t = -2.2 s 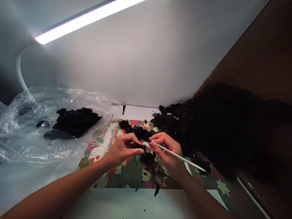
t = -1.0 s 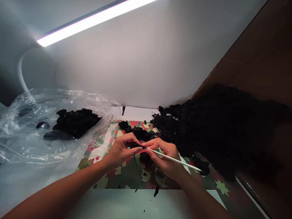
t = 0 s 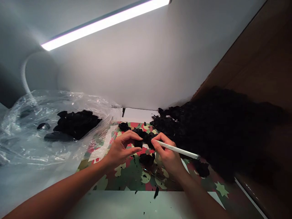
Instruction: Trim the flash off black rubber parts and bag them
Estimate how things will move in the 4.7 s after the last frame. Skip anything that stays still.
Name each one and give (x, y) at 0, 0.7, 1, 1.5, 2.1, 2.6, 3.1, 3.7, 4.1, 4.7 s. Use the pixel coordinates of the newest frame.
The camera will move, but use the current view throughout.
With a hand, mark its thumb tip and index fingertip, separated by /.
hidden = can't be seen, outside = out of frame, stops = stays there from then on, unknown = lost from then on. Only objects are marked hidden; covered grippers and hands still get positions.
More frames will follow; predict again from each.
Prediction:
white trimming knife: (176, 150) (175, 145) (174, 143) (179, 146) (172, 155) (174, 158) (169, 158) hidden hidden hidden
black rubber part: (138, 144) (89, 114) hidden hidden hidden hidden hidden hidden hidden hidden
black rubber part: (147, 160) (147, 160) (147, 160) (145, 142) (141, 143) (139, 141) (139, 141) (139, 148) (142, 146) (145, 149)
left hand: (142, 149)/(142, 139) (103, 111)/(96, 115) (117, 122)/(116, 127) (144, 146)/(144, 138) (141, 144)/(140, 136) (141, 143)/(142, 135) (142, 144)/(138, 136) (147, 154)/(142, 152) (144, 150)/(139, 155) (147, 149)/(140, 154)
right hand: (153, 140)/(156, 147) (155, 135)/(156, 143) (154, 135)/(155, 141) (156, 137)/(156, 142) (149, 143)/(149, 150) (150, 144)/(149, 150) (147, 145)/(146, 150) (146, 148)/(147, 151) (148, 153)/(148, 147) (152, 141)/(153, 144)

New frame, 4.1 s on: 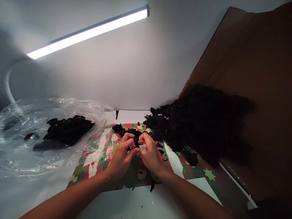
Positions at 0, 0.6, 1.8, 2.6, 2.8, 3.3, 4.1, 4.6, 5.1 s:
white trimming knife: hidden hidden (144, 158) (145, 156) (143, 154) (138, 141) (144, 139) (152, 137) (152, 138)
left hand: (137, 148)/(133, 153) (140, 146)/(134, 151) (136, 148)/(135, 150) (129, 140)/(127, 144) (129, 142)/(128, 146) (130, 143)/(127, 148) (130, 137)/(134, 138) (135, 145)/(132, 139) (134, 144)/(133, 133)
right hand: (142, 150)/(141, 145) (146, 139)/(146, 142) (140, 144)/(139, 147) (137, 144)/(133, 143) (136, 144)/(134, 146) (141, 143)/(142, 143) (134, 148)/(139, 149) (144, 138)/(141, 149) unknown

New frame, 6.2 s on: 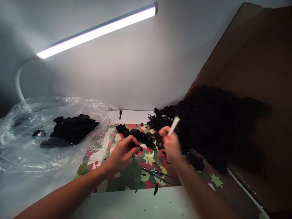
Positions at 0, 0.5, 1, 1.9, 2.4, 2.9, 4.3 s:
white trimming knife: (173, 127) (158, 136) (154, 141) (166, 125) (153, 138) (151, 143) (152, 137)
black rubber part: (138, 147) (137, 142) (137, 145) (142, 155) (135, 145) (136, 145) (140, 151)
left hand: (140, 146)/(137, 147) (135, 140)/(133, 144) (141, 151)/(134, 149) (144, 155)/(137, 156) (135, 141)/(132, 145) (141, 149)/(135, 133) (145, 156)/(139, 150)
right hand: (160, 131)/(160, 137) (148, 137)/(148, 144) (142, 145)/(139, 145) (156, 133)/(157, 137) (150, 140)/(145, 141) (143, 144)/(140, 143) (144, 142)/(146, 152)

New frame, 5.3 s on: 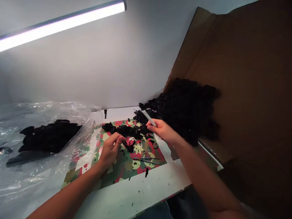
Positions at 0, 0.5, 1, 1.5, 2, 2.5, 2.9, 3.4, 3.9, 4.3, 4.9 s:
white trimming knife: (149, 118) (171, 131) (138, 115) (176, 111) (175, 112) (177, 111) (178, 111) (160, 116) (156, 120) (141, 130) (141, 126)
black rubber part: hidden hidden hidden hidden hidden hidden hidden hidden (154, 124) (137, 134) (123, 137)
clump of black rubber scraps: hidden hidden (147, 122) (149, 117) (144, 118) (149, 117) (150, 118) (128, 116) (127, 115) (124, 116) (124, 116)
left hand: (123, 136)/(126, 142) (122, 136)/(124, 140) (119, 136)/(121, 140) (146, 125)/(147, 111) (136, 126)/(137, 120) (150, 121)/(149, 111) (148, 123)/(148, 120) (124, 117)/(127, 112) (122, 115)/(129, 110) (132, 132)/(135, 131) (126, 137)/(120, 136)
right hand: (146, 127)/(149, 129) (166, 135)/(169, 141) (138, 119)/(139, 116) (174, 112)/(170, 112) (174, 111)/(171, 112) (176, 111)/(171, 111) (176, 111)/(172, 112) (160, 118)/(158, 119) (157, 124)/(156, 124) (141, 131)/(144, 133) (134, 127)/(133, 136)

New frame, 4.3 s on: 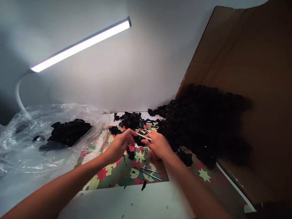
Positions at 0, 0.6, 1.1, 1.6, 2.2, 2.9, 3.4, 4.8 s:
white trimming knife: (144, 137) (142, 134) (148, 149) (147, 155) (147, 142) (157, 139) (146, 156) (131, 157)
black rubber part: (139, 141) (124, 142) (124, 143) (123, 141) (126, 143) (122, 144) (124, 147) (126, 146)
left hand: (133, 138)/(136, 138) (126, 142)/(122, 140) (123, 141)/(121, 138) (125, 144)/(122, 138) (125, 144)/(121, 135) (121, 138)/(126, 142) (131, 152)/(128, 145) (128, 150)/(127, 148)
right hand: (144, 138)/(147, 141) (135, 133)/(133, 142) (132, 144)/(133, 146) (130, 146)/(131, 151) (145, 133)/(144, 137) (143, 135)/(145, 140) (132, 147)/(131, 152) (133, 144)/(129, 147)

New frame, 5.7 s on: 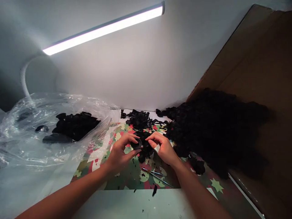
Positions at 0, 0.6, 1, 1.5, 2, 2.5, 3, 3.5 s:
white trimming knife: (157, 148) (179, 148) (149, 155) (176, 142) (161, 165) (158, 167) (171, 148) (172, 152)
black rubber part: (136, 144) (137, 143) (138, 147) (138, 144) (137, 142) (137, 143) (140, 152) (136, 142)
left hand: (140, 149)/(137, 145) (139, 146)/(137, 139) (144, 153)/(143, 146) (139, 145)/(140, 141) (139, 146)/(138, 136) (139, 148)/(136, 138) (141, 156)/(140, 139) (135, 142)/(135, 137)
right hand: (149, 140)/(146, 141) (169, 135)/(151, 139) (141, 148)/(140, 148) (173, 131)/(153, 139) (143, 149)/(144, 153) (143, 148)/(141, 152) (159, 133)/(156, 133) (149, 141)/(151, 148)

